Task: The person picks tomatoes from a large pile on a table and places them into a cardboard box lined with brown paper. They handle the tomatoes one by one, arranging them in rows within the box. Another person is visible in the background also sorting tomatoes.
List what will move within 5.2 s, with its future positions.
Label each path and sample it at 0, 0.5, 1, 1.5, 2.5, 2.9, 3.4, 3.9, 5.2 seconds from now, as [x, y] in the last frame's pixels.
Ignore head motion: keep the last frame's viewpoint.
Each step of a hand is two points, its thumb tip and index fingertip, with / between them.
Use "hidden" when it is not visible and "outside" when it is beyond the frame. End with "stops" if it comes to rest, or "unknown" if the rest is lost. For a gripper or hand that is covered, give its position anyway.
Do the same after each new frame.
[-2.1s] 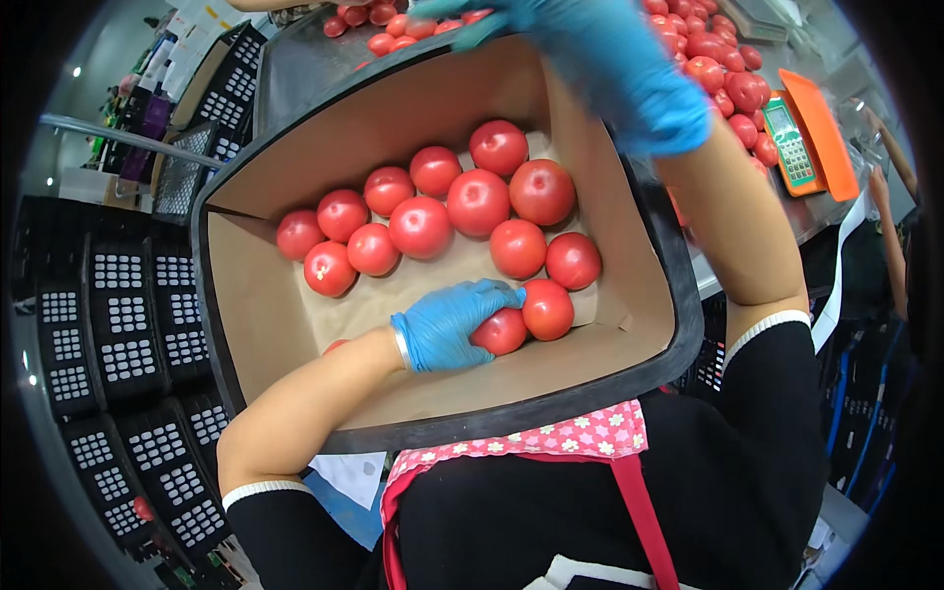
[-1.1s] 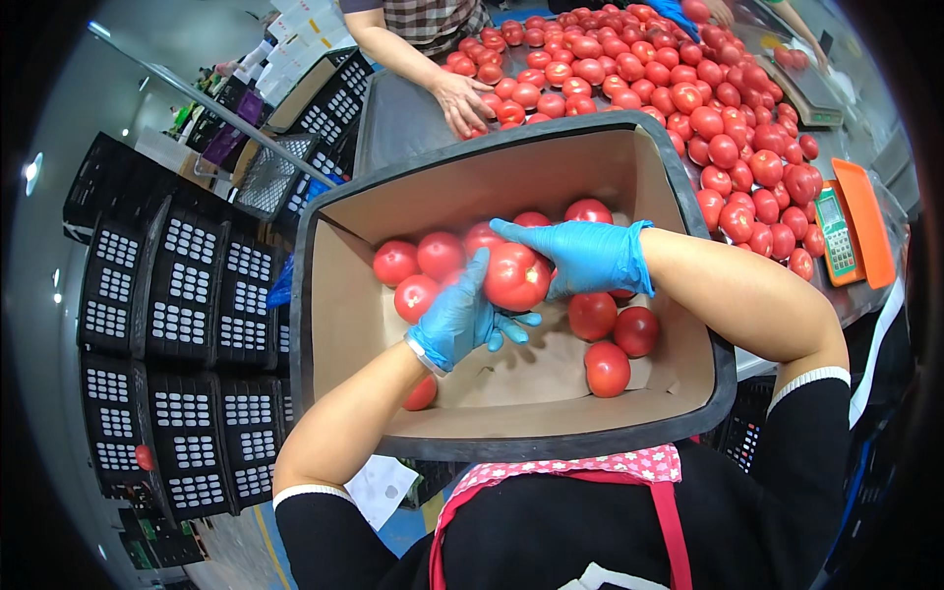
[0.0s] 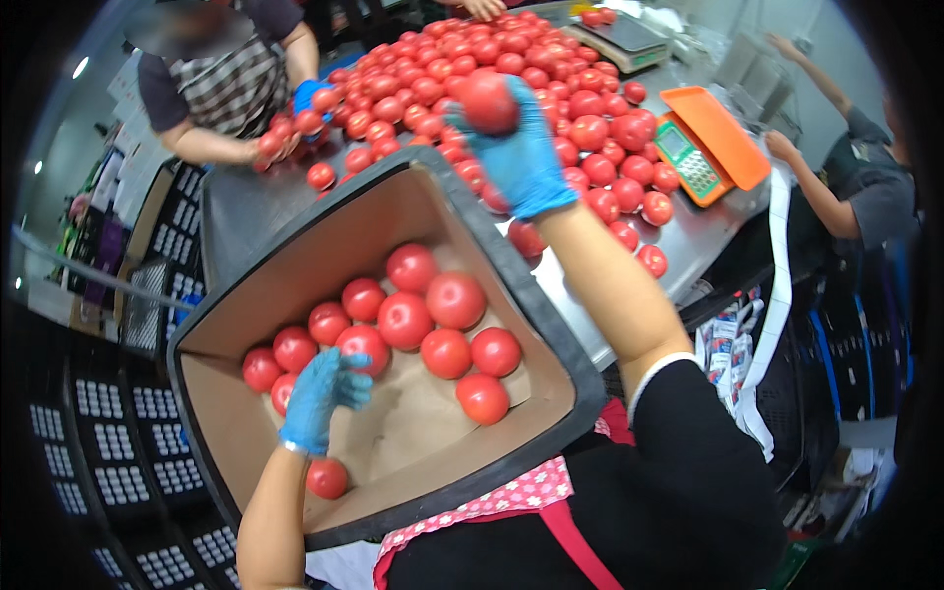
red tomato: [363, 351] [360, 352] [357, 350] [312, 329] [527, 102] hidden hidden hidden hidden
red tomato: [325, 376] [325, 376] [325, 376] [325, 376] [325, 376] [333, 380] [307, 351] [300, 336] hidden
left hand: [330, 349]/[361, 365] [381, 380]/[345, 317] [367, 352]/[342, 333] [284, 313]/[336, 319] [322, 357]/[312, 336] [344, 401]/[330, 355] [318, 368]/[309, 310] [278, 316]/[332, 319] [316, 412]/[279, 369]
right hand: [510, 83]/[477, 82] [394, 61]/[358, 65] [324, 306]/[312, 291] [356, 351]/[300, 273] [516, 102]/[526, 84] [491, 63]/[470, 42] [369, 317]/[331, 282] [318, 349]/[294, 295] [368, 77]/[336, 66]

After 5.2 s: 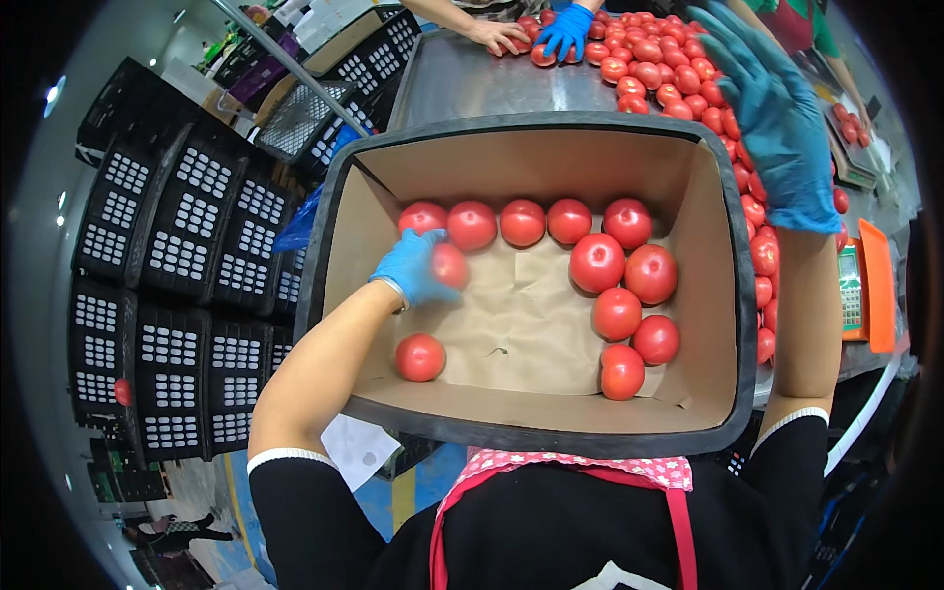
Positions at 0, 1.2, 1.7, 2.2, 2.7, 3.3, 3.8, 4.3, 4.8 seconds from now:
red tomato with star-shaped scar: [444, 268] [519, 355] stops
red tomato: [472, 224] [470, 224] [486, 232] [498, 252] [500, 242] [551, 181] [783, 173] hidden hidden
red tomato: [423, 223] [423, 223] [423, 223] [423, 223] [423, 223] [423, 223] [424, 225] [436, 235] [489, 245]
left hand: [450, 295]/[436, 237] [469, 248]/[464, 203] [478, 224]/[489, 224] [471, 208]/[507, 236] [477, 205]/[523, 249] [471, 216]/[504, 279] [430, 246]/[411, 204] [451, 253]/[423, 220] [471, 202]/[520, 245]
right hand: [731, 58]/[698, 25] [531, 238]/[524, 220] [551, 251]/[524, 191] [520, 281]/[495, 193] [516, 223]/[508, 222] [523, 183]/[524, 179] [787, 160]/[767, 157] [549, 138]/[520, 120] [536, 260]/[503, 185]

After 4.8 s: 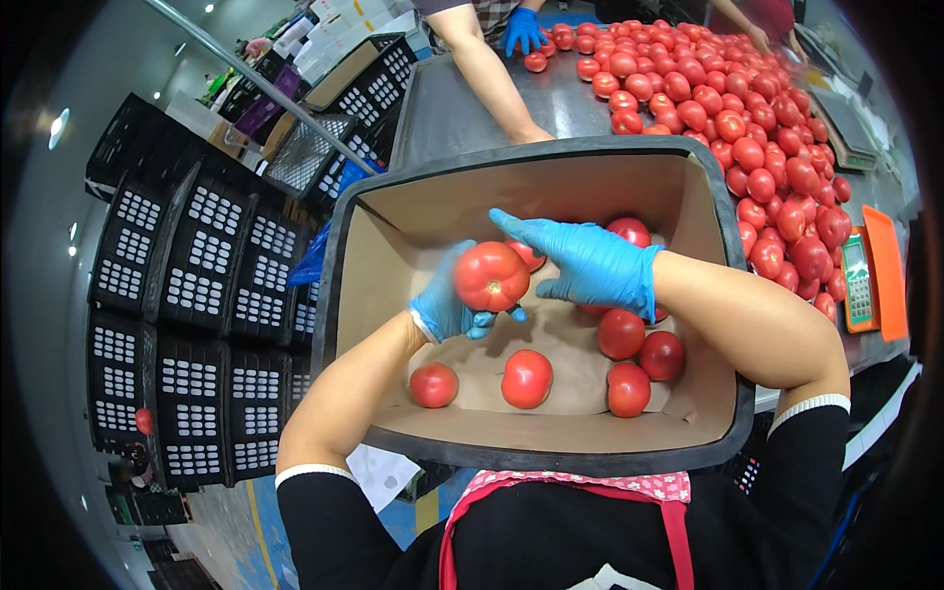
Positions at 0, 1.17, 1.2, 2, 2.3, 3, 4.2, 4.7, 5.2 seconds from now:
black crate lined with brown paper: [535, 307] [535, 307] [535, 307] [543, 305] [542, 304] [515, 310] stops
red tomato: [491, 276] [519, 215] [522, 202] hidden hidden hidden hidden hidden hidden
red tomato: [528, 252] [528, 252] [528, 252] [528, 252] [528, 252] hidden [482, 262] [492, 260] [494, 259]
left hand: [472, 234]/[523, 272] [462, 197]/[517, 242] [468, 202]/[519, 247] [348, 256]/[345, 239] [343, 263]/[334, 245] [549, 260]/[543, 229] [450, 222]/[509, 239] [454, 223]/[506, 228] [469, 231]/[505, 232]
right hand: [537, 288]/[500, 218] [496, 184]/[491, 226] [505, 160]/[496, 200] [683, 175]/[689, 127] [686, 171]/[689, 128] [558, 222]/[507, 184] [517, 284]/[482, 207] [508, 282]/[495, 211] [516, 287]/[499, 209]

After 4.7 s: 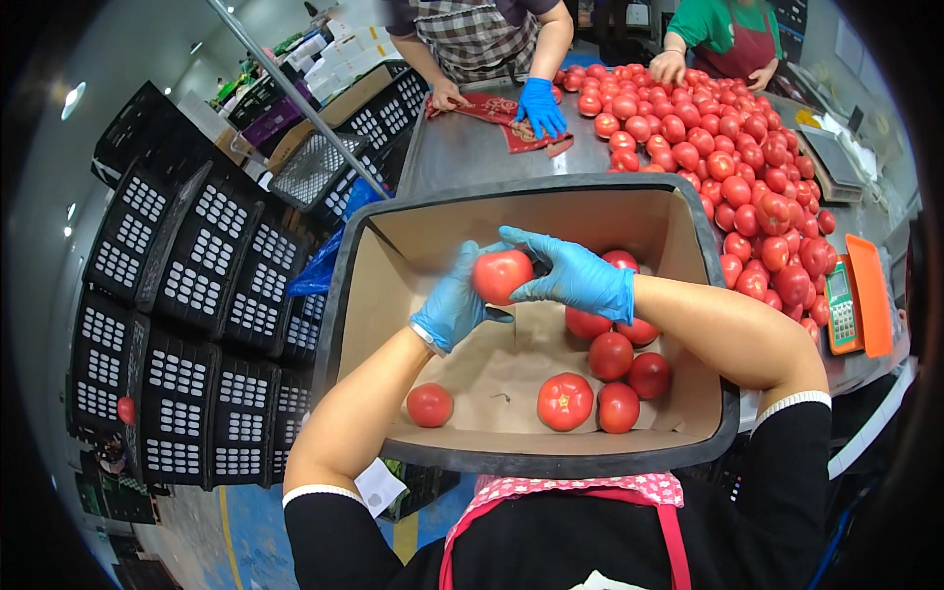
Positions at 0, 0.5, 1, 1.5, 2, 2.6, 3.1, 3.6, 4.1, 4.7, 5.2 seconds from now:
red tomato: [503, 276] [504, 275] [472, 245] [352, 284] [357, 369] [357, 331] [397, 278] hidden hidden hidden hidden
red tomato: [429, 404] [429, 404] [429, 404] [429, 404] [429, 404] [429, 404] [429, 404] [429, 404] [424, 406] [511, 279] [486, 289]
left hand: [471, 240]/[515, 249] [484, 247]/[514, 252] [446, 212]/[490, 228] [337, 254]/[356, 252] [353, 347]/[350, 352] [348, 305]/[361, 312] [401, 267]/[395, 263] [385, 272]/[377, 283] [445, 409]/[438, 367] [518, 307]/[512, 237] [454, 241]/[502, 259]
right hand: [516, 297]/[506, 233] [522, 303]/[510, 231] [518, 294]/[512, 239] [558, 336]/[535, 309] [553, 326]/[523, 300] [570, 283]/[552, 261] [584, 260]/[572, 244] [577, 267]/[566, 249] [559, 288]/[549, 269] [531, 315]/[514, 246] [512, 306]/[498, 256]

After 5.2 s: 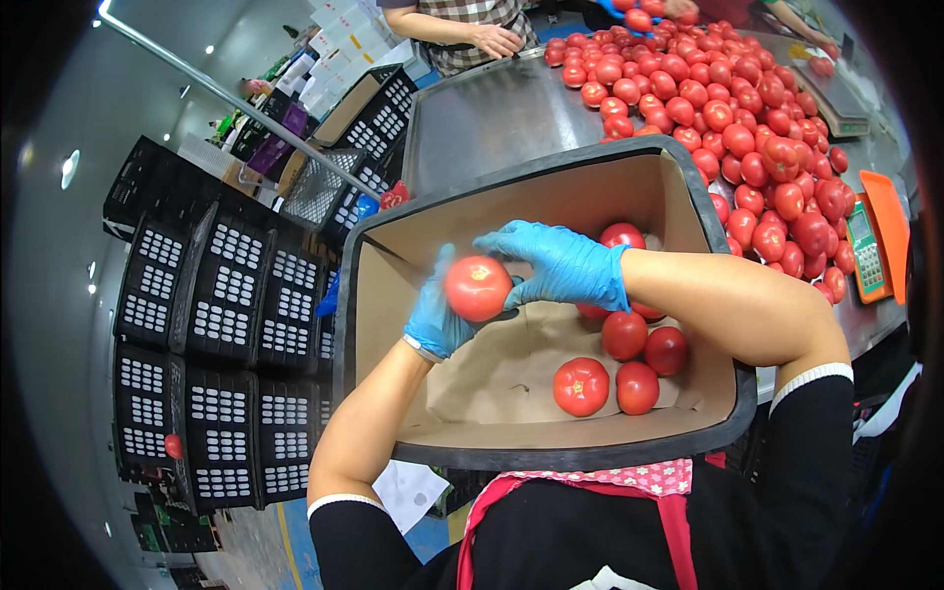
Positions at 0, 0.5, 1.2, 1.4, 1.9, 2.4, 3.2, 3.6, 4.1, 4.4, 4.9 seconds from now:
red tomato with star-shaped scar: [581, 386] [581, 386] [581, 386] [582, 385] [567, 356] [551, 300] [571, 292] [508, 241] [309, 224] [317, 287] [405, 266]
red tomato: [478, 288] [492, 272] [740, 150] hidden hidden hidden hidden hidden hidden hidden hidden
left hand: [442, 244]/[495, 253] [456, 241]/[514, 268] [555, 340]/[559, 329] [574, 395]/[594, 345] [573, 366]/[581, 327] [563, 330]/[579, 302] [557, 255]/[581, 268] [493, 218]/[508, 209] [273, 223]/[302, 205] [295, 275]/[313, 267] [402, 249]/[404, 248]
right hand: [507, 300]/[487, 252] [503, 236]/[499, 248] [743, 130]/[726, 126] [747, 113]/[726, 101] [609, 304]/[593, 275] [594, 317]/[544, 249] [588, 331]/[552, 227] [589, 286]/[571, 208] [626, 245]/[608, 226] [634, 233]/[618, 217] [664, 228]/[648, 216]

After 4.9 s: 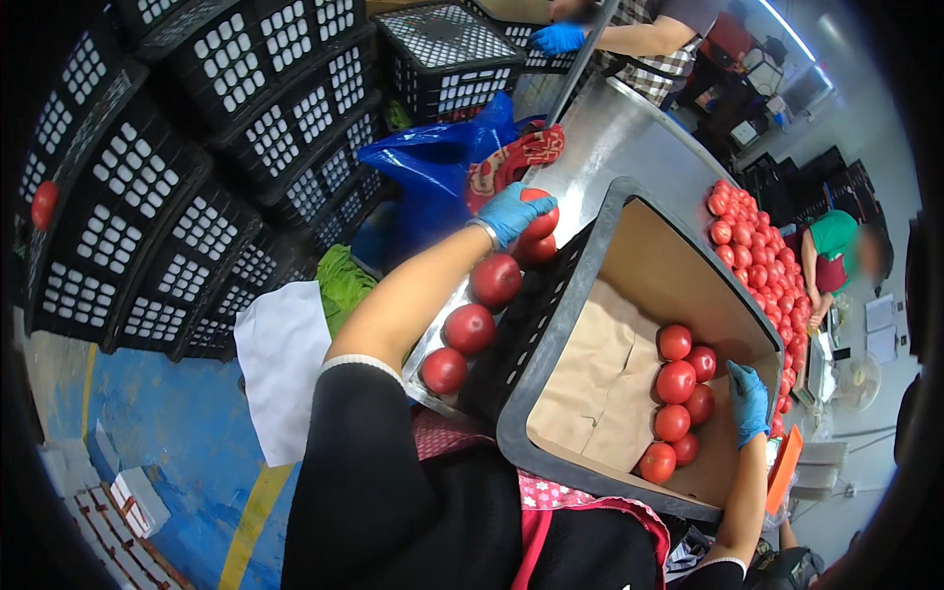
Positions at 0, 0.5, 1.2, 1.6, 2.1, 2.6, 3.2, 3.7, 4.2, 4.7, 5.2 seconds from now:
red tomato: [674, 342] [674, 342] [672, 342] [680, 357] [693, 394] [797, 393] hidden hidden hidden hidden hidden
large red tomato: [676, 382] [676, 382] [676, 382] [676, 382] [676, 382] [676, 382] [674, 379] [693, 357] [696, 356] [700, 380] [780, 385]
left hand: [550, 199]/[532, 190] [553, 191]/[532, 177] [658, 352]/[689, 326] [696, 365]/[683, 347] [705, 346]/[691, 384] [691, 386]/[670, 401] [667, 401]/[688, 360] [709, 316]/[691, 355] [720, 322]/[693, 337] [699, 326]/[684, 364] [679, 393]/[677, 380]
right hand: [733, 379]/[732, 365] [736, 379]/[735, 364] [734, 363]/[738, 348] [712, 384]/[725, 350] [693, 423]/[734, 357] [803, 387]/[799, 374] [732, 353]/[743, 323] [685, 393]/[722, 327] [685, 387]/[722, 325] [714, 418]/[746, 337] [795, 389]/[786, 376]

